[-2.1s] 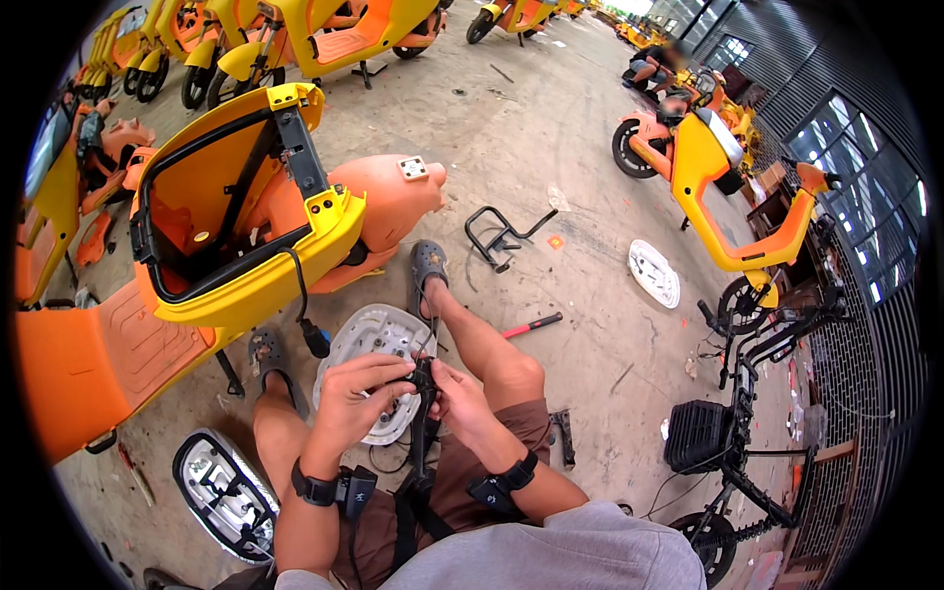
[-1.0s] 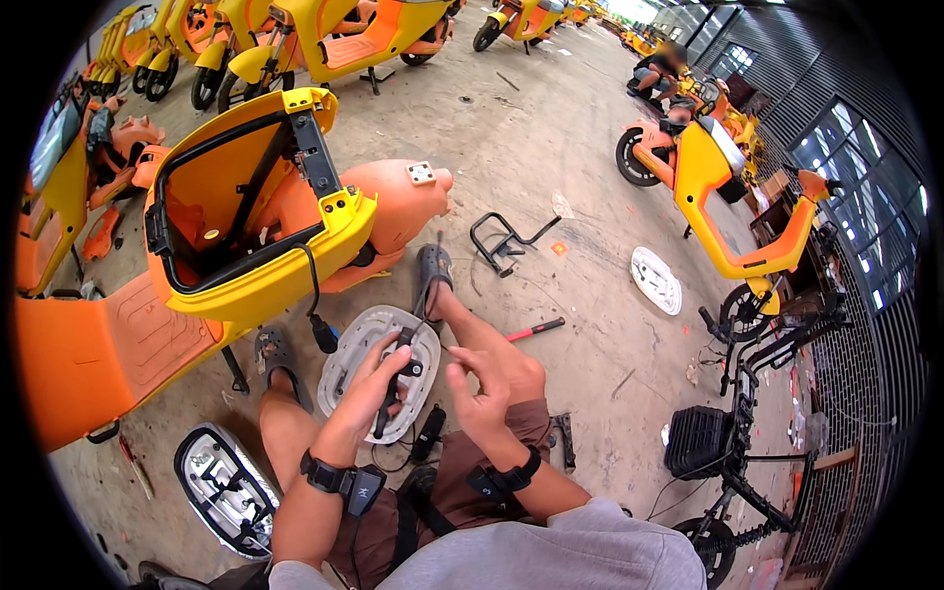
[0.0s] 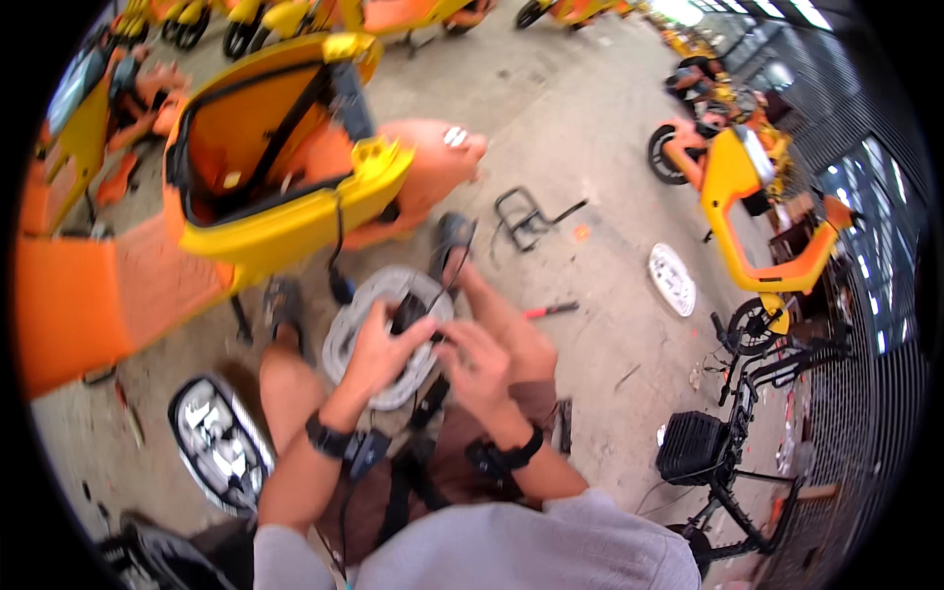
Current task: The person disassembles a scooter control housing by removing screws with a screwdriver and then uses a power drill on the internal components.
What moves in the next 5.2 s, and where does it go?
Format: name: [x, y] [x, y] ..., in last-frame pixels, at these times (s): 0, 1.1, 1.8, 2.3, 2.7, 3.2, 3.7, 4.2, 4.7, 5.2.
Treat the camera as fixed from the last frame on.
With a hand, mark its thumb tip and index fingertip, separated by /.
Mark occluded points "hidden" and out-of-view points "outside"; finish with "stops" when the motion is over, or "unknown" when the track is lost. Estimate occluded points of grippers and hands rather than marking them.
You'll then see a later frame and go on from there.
left hand: [430, 321]/[407, 310] [431, 326]/[394, 310] [436, 336]/[390, 304] [438, 336]/[392, 306] [441, 339]/[390, 306] [444, 344]/[387, 306] [444, 355]/[391, 305] [437, 354]/[389, 306] stops
right hand: [436, 346]/[445, 327] [446, 348]/[451, 339] [446, 349]/[452, 341] [452, 350]/[457, 340] [450, 350]/[454, 342] [450, 353]/[454, 345] [448, 357]/[445, 354] [440, 361]/[445, 353] [438, 364]/[443, 356] [435, 359]/[432, 359]

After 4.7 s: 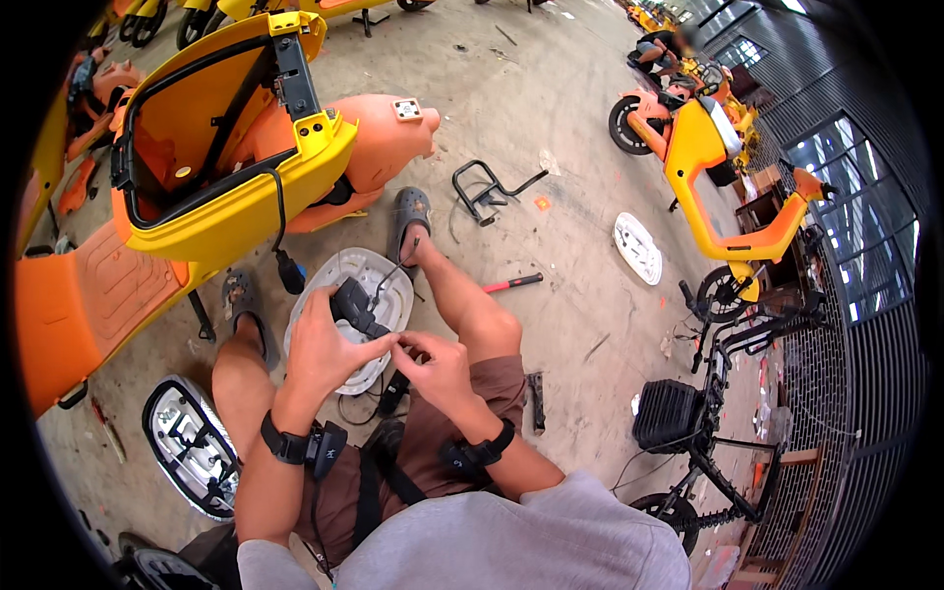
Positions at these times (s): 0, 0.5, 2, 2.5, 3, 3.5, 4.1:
black brake lever assembly with cables: [356, 305] [352, 308] [355, 307] [353, 302] [340, 286] [347, 284] [339, 292]
left hand: [388, 341]/[336, 293] [390, 340]/[334, 293] [392, 343]/[335, 293] [388, 335]/[334, 291] [377, 309]/[324, 269] [383, 307]/[331, 267] [380, 318]/[328, 276]
right hand: [395, 346]/[400, 337] [391, 341]/[389, 341] [394, 344]/[394, 343] [399, 341]/[396, 339] outside outside outside

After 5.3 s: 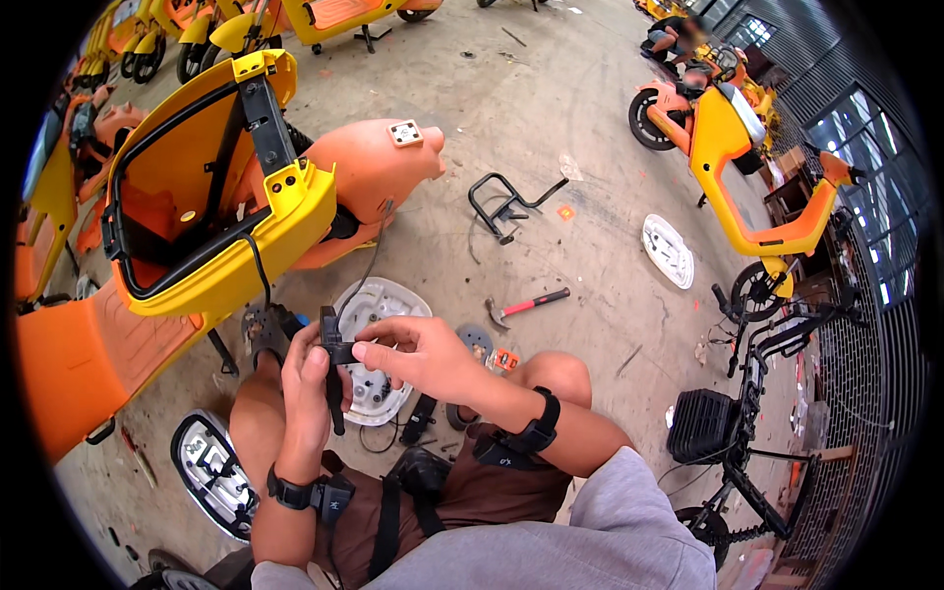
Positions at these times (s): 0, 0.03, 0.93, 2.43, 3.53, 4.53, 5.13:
black brake lever assembly with cables: [333, 347] [333, 347] [346, 347] [349, 367] [328, 347] [295, 363] [270, 371]
left hand: [311, 344]/[333, 326] [311, 345]/[332, 325] [329, 361]/[344, 314] [388, 416]/[329, 311] [324, 349]/[334, 329] [286, 350]/[308, 359] [253, 368]/[281, 349]
right hand: [360, 352]/[360, 346] [359, 355]/[359, 349] [372, 366]/[365, 349] [395, 404]/[375, 373] [594, 324]/[567, 323] [396, 350]/[394, 355] [365, 359]/[368, 358]

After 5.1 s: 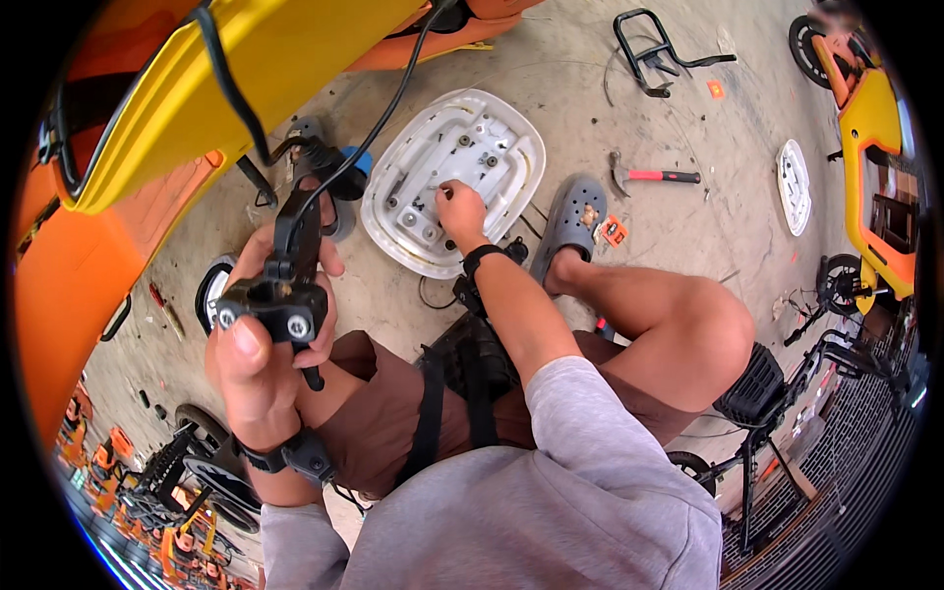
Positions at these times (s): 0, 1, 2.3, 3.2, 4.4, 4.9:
black brake lever assembly with cables: [283, 283] [270, 270] [349, 236] [341, 304] [323, 305] [330, 303]
left hand: [236, 322]/[315, 216] [194, 313]/[294, 210] [291, 219]/[383, 198] [333, 207]/[382, 217] [294, 197]/[343, 212] [317, 193]/[367, 222]
right hand: [443, 192]/[446, 189] [416, 198]/[409, 190] [538, 222]/[544, 217] [531, 294]/[530, 291] [513, 307]/[518, 296] [510, 304]/[519, 290]

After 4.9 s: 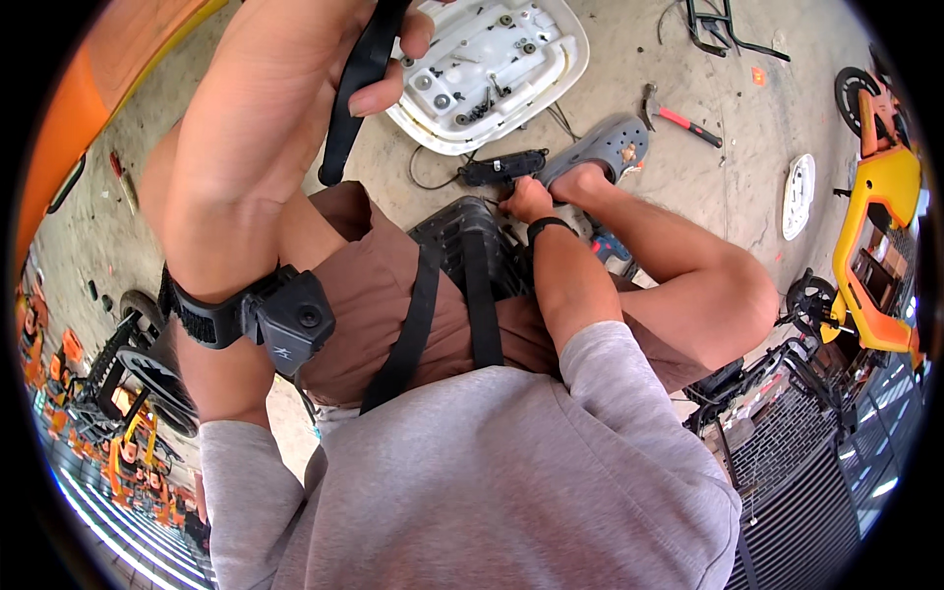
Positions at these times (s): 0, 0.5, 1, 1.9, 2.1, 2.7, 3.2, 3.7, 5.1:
black brake lever assembly with cables: [369, 59] outside outside [435, 14] [451, 4] [468, 37] [425, 84] [437, 68] [423, 98]
blue and black cordless drill: [609, 249] [609, 249] [610, 253] [612, 257] [703, 305] [782, 417] [693, 393] [706, 408] [716, 401]
left hand: outside outside outside outside outside/[486, 6] outside outside outside outside/[363, 30]
right hand: [502, 205]/[514, 194] [523, 114]/[523, 105] [737, 301]/[733, 278] [606, 255]/[601, 261] [673, 305]/[675, 300] [685, 297]/[721, 263] [632, 308]/[678, 266] [650, 306]/[696, 265] [663, 320]/[688, 291]

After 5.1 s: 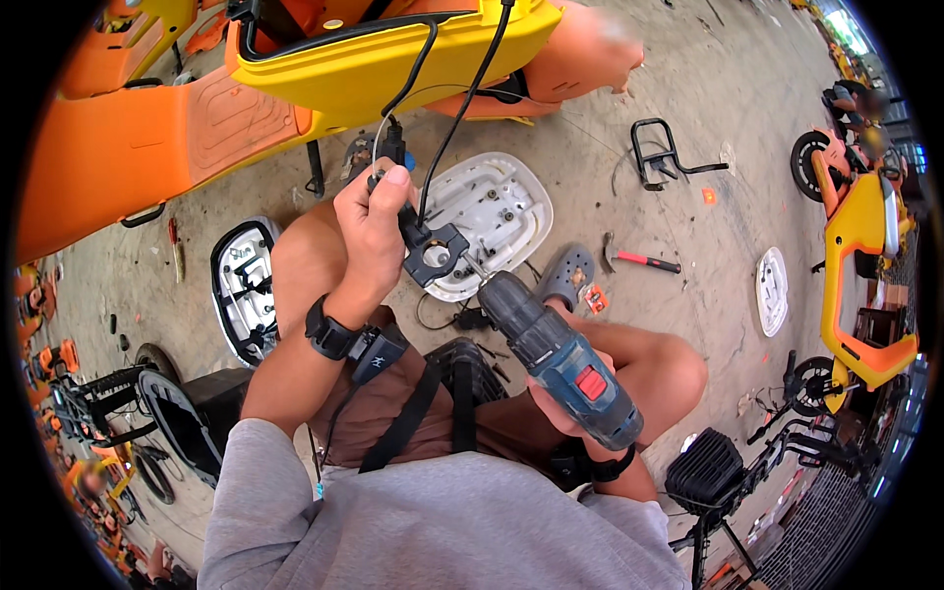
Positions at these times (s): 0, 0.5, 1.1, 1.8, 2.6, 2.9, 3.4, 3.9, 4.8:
black brake lever assembly with cables: [422, 240] [418, 242] [422, 244] [421, 232] [420, 256] [417, 263] [419, 266] stops
blue and black cordless drill: [568, 366] [562, 367] [567, 366] [576, 341] [561, 373] [556, 376] [567, 374] [583, 368] [578, 365]
left hand: [394, 170]/[398, 205] [382, 169]/[394, 201] [387, 173]/[394, 203] [389, 163]/[396, 199] [397, 194]/[403, 212] [396, 201]/[404, 218] [421, 213]/[411, 223] stops
right hand: [559, 357]/[574, 338] [557, 355]/[569, 339] [560, 354]/[575, 332] [533, 369]/[535, 346] [556, 345]/[565, 324] [551, 341]/[557, 321] [541, 364]/[540, 351] [551, 375]/[545, 359] [552, 361]/[564, 324]

